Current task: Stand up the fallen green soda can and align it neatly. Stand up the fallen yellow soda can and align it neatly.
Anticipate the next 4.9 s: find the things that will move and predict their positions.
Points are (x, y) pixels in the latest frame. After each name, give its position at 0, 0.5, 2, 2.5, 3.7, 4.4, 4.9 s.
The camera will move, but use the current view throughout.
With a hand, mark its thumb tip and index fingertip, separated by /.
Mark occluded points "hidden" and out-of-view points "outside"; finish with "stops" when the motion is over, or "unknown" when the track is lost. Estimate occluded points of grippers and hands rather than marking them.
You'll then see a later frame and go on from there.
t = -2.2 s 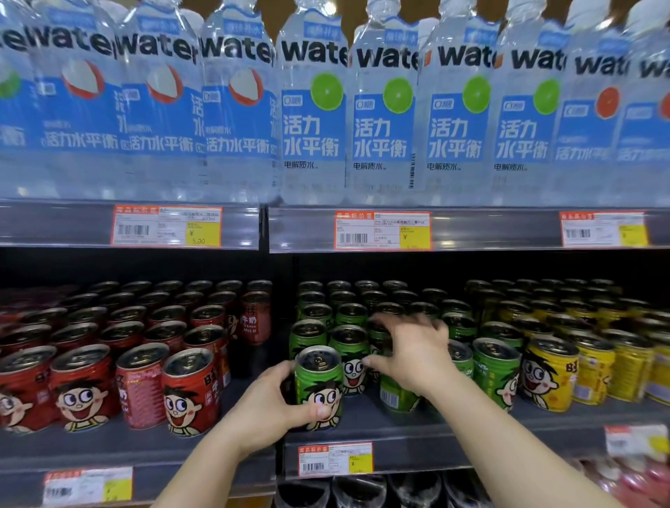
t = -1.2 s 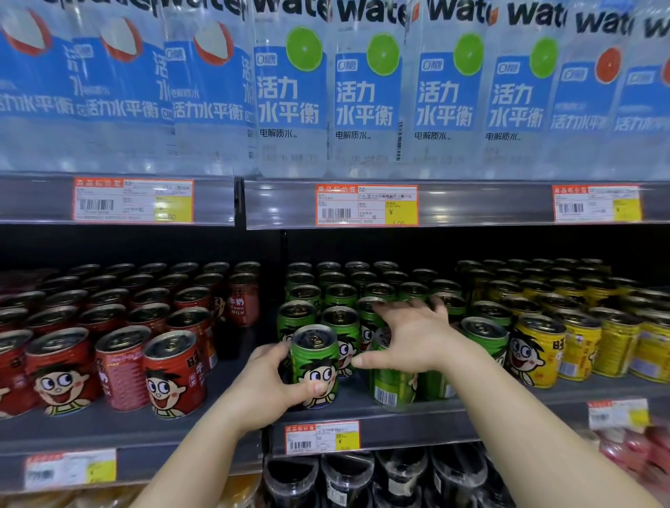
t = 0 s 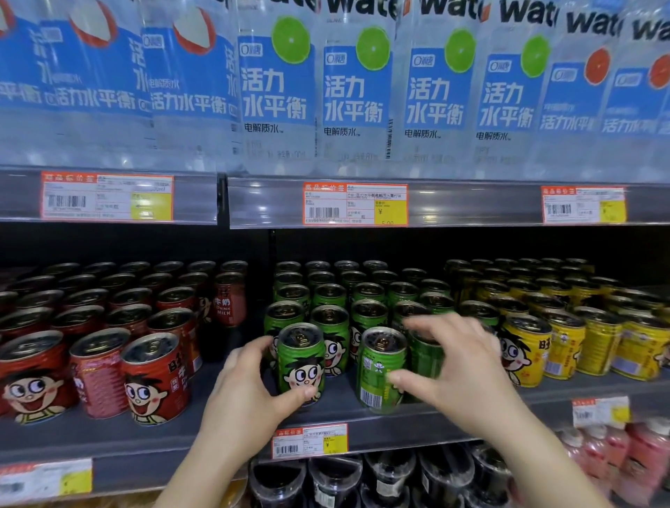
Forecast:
green cartoon can: (381, 369) (349, 366) stops
green cartoon can: (426, 356) (426, 356) (413, 353) (396, 353) (439, 348) (419, 369) (406, 371)
green cartoon can: (473, 346) (473, 346) (473, 346) (473, 346) (487, 351) (465, 354) (455, 350)
left hand: (314, 388)/(271, 329) (313, 393)/(280, 345) (309, 390)/(284, 344) (317, 392)/(284, 345) (429, 354)/(372, 308) (452, 362)/(405, 300) (434, 365)/(408, 299)
right hand: (385, 375)/(397, 317) (352, 415)/(362, 384) (401, 380)/(428, 348) (381, 369)/(413, 335) (447, 372)/(461, 326) (438, 376)/(442, 343) (431, 375)/(447, 338)

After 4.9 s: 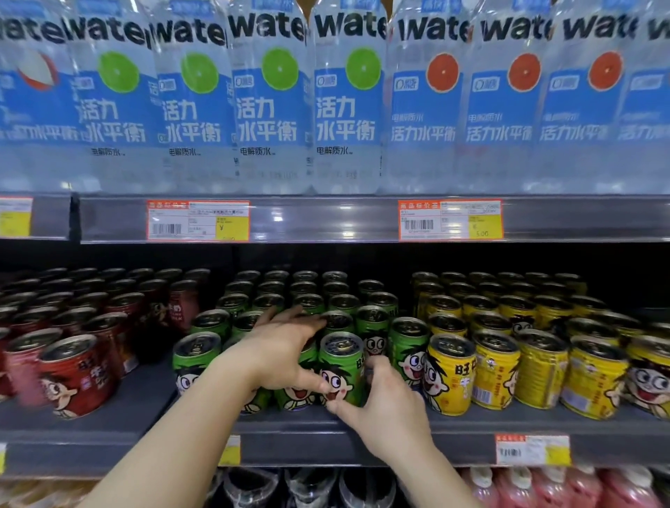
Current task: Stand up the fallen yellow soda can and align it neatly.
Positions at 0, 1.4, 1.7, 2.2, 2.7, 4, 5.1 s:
green cartoon can: (296, 388) (289, 370) stops
green cartoon can: (409, 351) (386, 367) (389, 366) (388, 367) hidden (392, 367) (392, 367)
yellow cartoon can: (449, 374) (449, 374) (449, 374) (449, 374) (451, 374) (469, 370) (483, 341)
yellow cartoon can: (495, 370) (495, 370) (495, 370) (495, 370) (495, 370) (526, 374) (529, 374)
yellow cartoon can: (541, 369) (541, 369) (541, 371) (542, 375) (542, 379) (577, 391) (606, 372)
yellow cartoon can: (594, 379) (594, 379) (594, 379) (594, 379) (594, 379) (594, 379) (634, 394)
left hand: (333, 384)/(329, 313) (388, 388)/(371, 342) (393, 390)/(372, 343) (395, 396)/(370, 338) (471, 398)/(423, 340) (495, 391)/(444, 339) (560, 384)/(501, 346)
right hand: (327, 393)/(362, 355) (388, 325)/(385, 322) (398, 324)/(399, 322) (411, 316)/(401, 305) (521, 342)/(511, 326) (528, 378)/(511, 335) (601, 362)/(572, 339)

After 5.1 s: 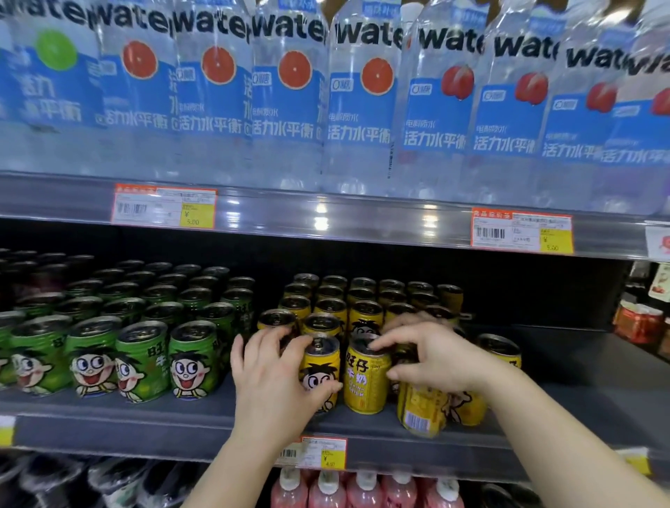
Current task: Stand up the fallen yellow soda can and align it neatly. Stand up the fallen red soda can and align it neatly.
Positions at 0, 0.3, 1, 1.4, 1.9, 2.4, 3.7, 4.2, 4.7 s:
yellow cartoon can: (275, 337) (265, 368) (268, 355) (276, 363) stops
yellow cartoon can: (367, 374) (370, 372) (362, 349) (365, 331) stops
yellow cartoon can: (423, 401) (426, 392) (423, 401) (426, 393) (368, 376) (370, 376) (372, 377) (365, 372) (363, 373)
yellow cartoon can: (468, 403) (468, 403) (468, 403) (468, 403) (468, 403) (468, 403) (414, 384) stops
yellow cartoon can: (499, 354) (499, 354) (499, 354) (499, 354) (499, 354) (499, 354) (499, 354) (493, 378) (468, 385)
left hand: (339, 385)/(309, 345) (376, 385)/(347, 332) (329, 399)/(320, 352) (330, 389)/(269, 325) (326, 400)/(264, 331) (328, 395)/(254, 326) (399, 403)/(375, 342) (433, 417)/(397, 353) (432, 415)/(395, 352)
right hand: (385, 366)/(365, 341) (421, 388)/(412, 331) (365, 340)/(367, 320) (426, 399)/(420, 340) (367, 384)/(400, 342) (349, 389)/(394, 360) (420, 408)/(424, 376) (486, 400)/(499, 370) (468, 410)/(467, 361)

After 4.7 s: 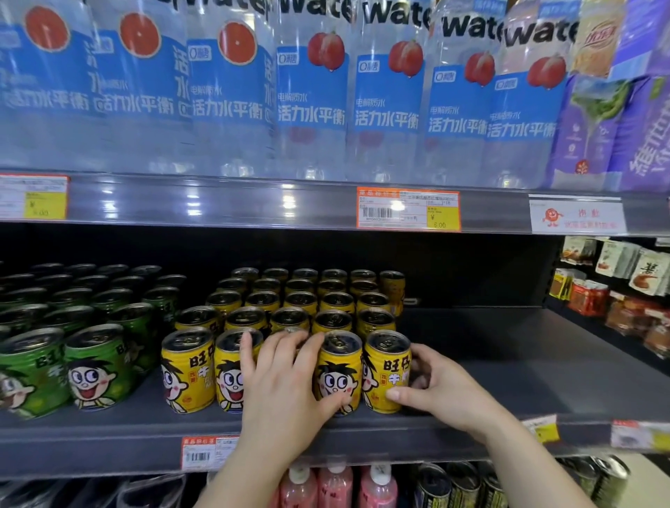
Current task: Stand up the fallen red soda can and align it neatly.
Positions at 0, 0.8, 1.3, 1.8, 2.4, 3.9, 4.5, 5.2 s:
yellow cartoon can: (339, 371) (351, 362) (351, 362) hidden hidden hidden hidden hidden
yellow cartoon can: (386, 371) (364, 378) hidden hidden hidden hidden hidden hidden
left hand: (350, 404)/(317, 342) (217, 415)/(185, 361) outside outside outside outside outside outside
right hand: (385, 395)/(391, 346) (245, 395)/(241, 386) outside outside outside outside outside outside

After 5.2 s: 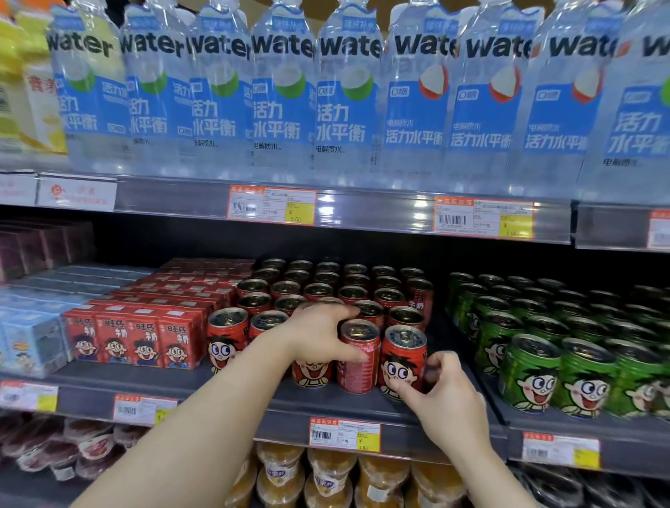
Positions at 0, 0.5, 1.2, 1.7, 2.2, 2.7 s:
red cartoon can: (227, 339) (227, 339) (227, 339) (227, 339) (227, 342) (243, 306)
left hand: (369, 355)/(358, 308) (365, 350)/(355, 309) (373, 348)/(355, 307) (366, 350)/(363, 319) (248, 334)/(234, 302) (283, 343)/(277, 306)
right hand: (388, 375)/(428, 362) (385, 373)/(426, 361) (387, 371)/(419, 357) (389, 371)/(421, 352) (307, 378)/(312, 356) (320, 376)/(322, 359)

